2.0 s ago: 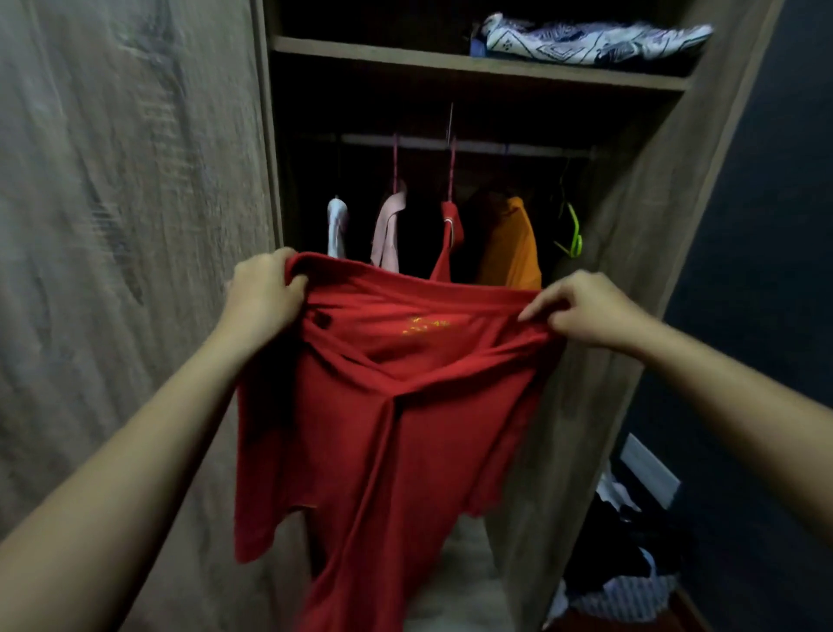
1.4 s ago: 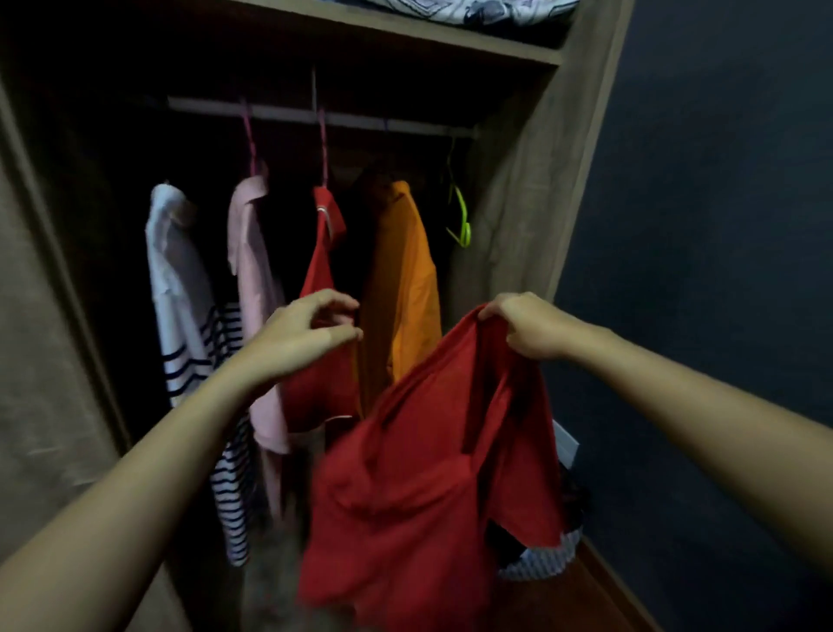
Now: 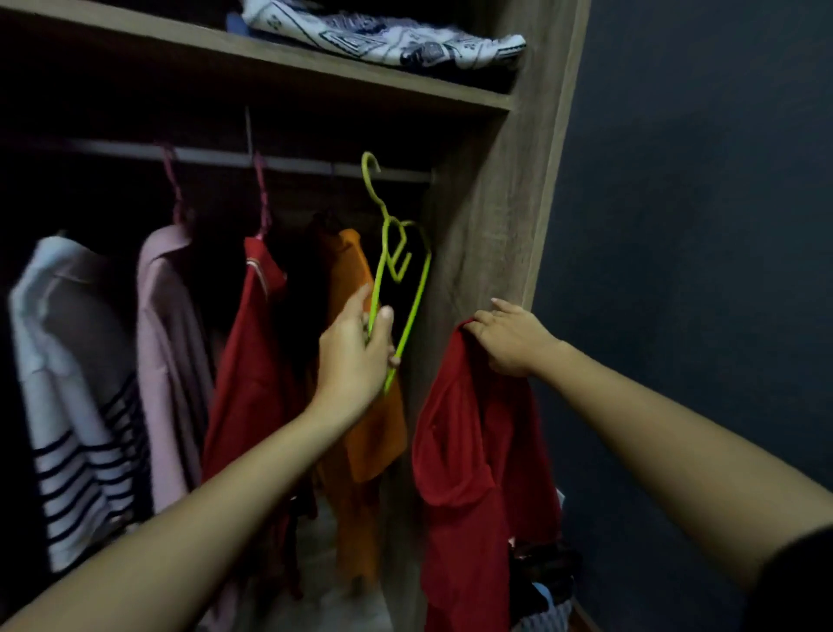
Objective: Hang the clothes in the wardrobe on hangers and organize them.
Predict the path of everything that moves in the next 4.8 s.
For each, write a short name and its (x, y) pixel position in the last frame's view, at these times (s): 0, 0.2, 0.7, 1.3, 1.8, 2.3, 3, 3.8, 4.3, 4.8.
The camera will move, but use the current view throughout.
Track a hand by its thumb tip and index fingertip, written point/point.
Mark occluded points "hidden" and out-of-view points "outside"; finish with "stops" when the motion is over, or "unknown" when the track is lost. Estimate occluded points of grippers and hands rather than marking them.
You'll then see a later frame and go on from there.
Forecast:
red polo shirt with yellow trim: (479, 476) (457, 493) (406, 521) outside outside outside outside outside outside outside
lime green plastic hanger: (394, 274) (332, 316) (175, 447) (185, 401) (157, 411) (329, 506) (233, 529) (162, 478) (170, 499) (360, 444)
left hand: (378, 310)/(367, 282) (232, 386)/(240, 354) outside outside/(3, 571) outside/(205, 606) outside/(83, 558) outside outside outside (301, 512)/(290, 515)
right hand: (487, 352)/(467, 321) (470, 361)/(450, 316) (411, 371)/(386, 318) (138, 334)/(218, 329) (100, 326)/(183, 334) (326, 494)/(345, 450) (251, 480)/(279, 446) (362, 441)/(330, 443) (413, 423)/(404, 401) (354, 458)/(363, 440)

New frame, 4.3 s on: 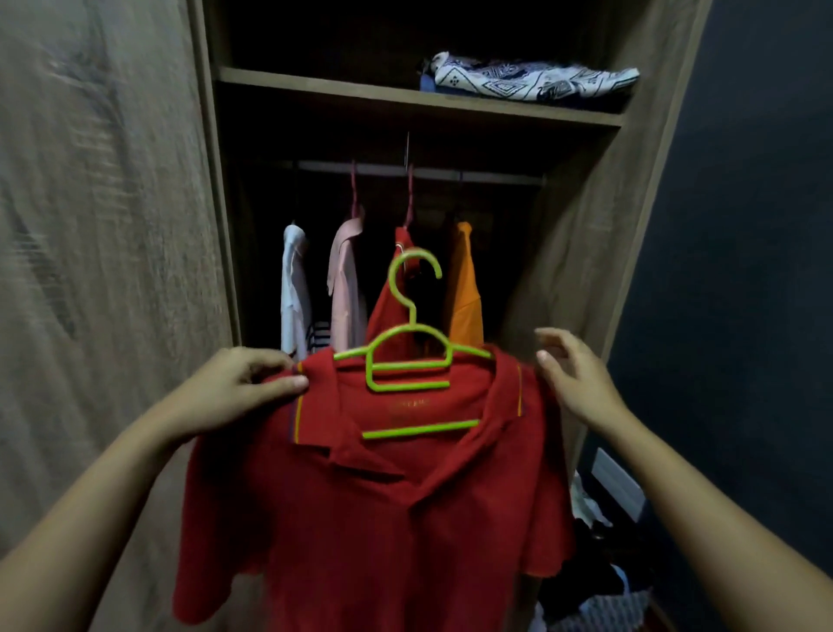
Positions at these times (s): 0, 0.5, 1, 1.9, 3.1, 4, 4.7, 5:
red polo shirt with yellow trim: (391, 502) (450, 499) (523, 413) (504, 332) (513, 333) stops
lime green plastic hanger: (409, 365) (496, 368) (549, 256) (501, 199) (499, 213) (499, 213) hidden hidden
wooden sliding wardrobe door: (111, 306) (111, 306) (111, 306) (111, 306) (111, 306) (111, 306) (62, 347) (75, 353)
left hand: (314, 381)/(304, 388) (465, 397)/(455, 401) (536, 280)/(526, 303) (477, 256)/(471, 233) (413, 330)/(387, 326) (304, 342)/(293, 321) (201, 411)/(200, 370) (210, 417)/(210, 371)
right hand: (540, 351)/(532, 338) (496, 373)/(495, 369) (533, 273)/(527, 285) (495, 221)/(490, 215) (500, 341)/(519, 312) (384, 412)/(388, 378) (228, 525)/(221, 496) (235, 510)/(217, 490)

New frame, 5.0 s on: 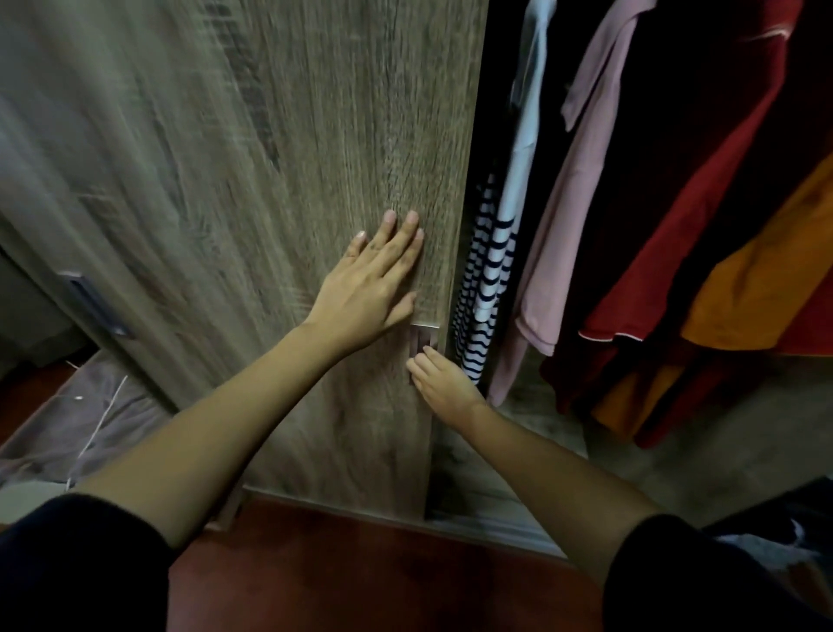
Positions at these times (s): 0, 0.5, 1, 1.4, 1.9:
wooden sliding wardrobe door: (286, 195) (433, 218) (709, 241) (824, 250) outside
left hand: (412, 290)/(412, 231) (526, 310)/(566, 248) (791, 334)/outside outside outside
right hand: (420, 386)/(401, 360) (534, 406)/(514, 378) (733, 444)/(709, 409) (828, 457)/(803, 421) outside/(828, 427)

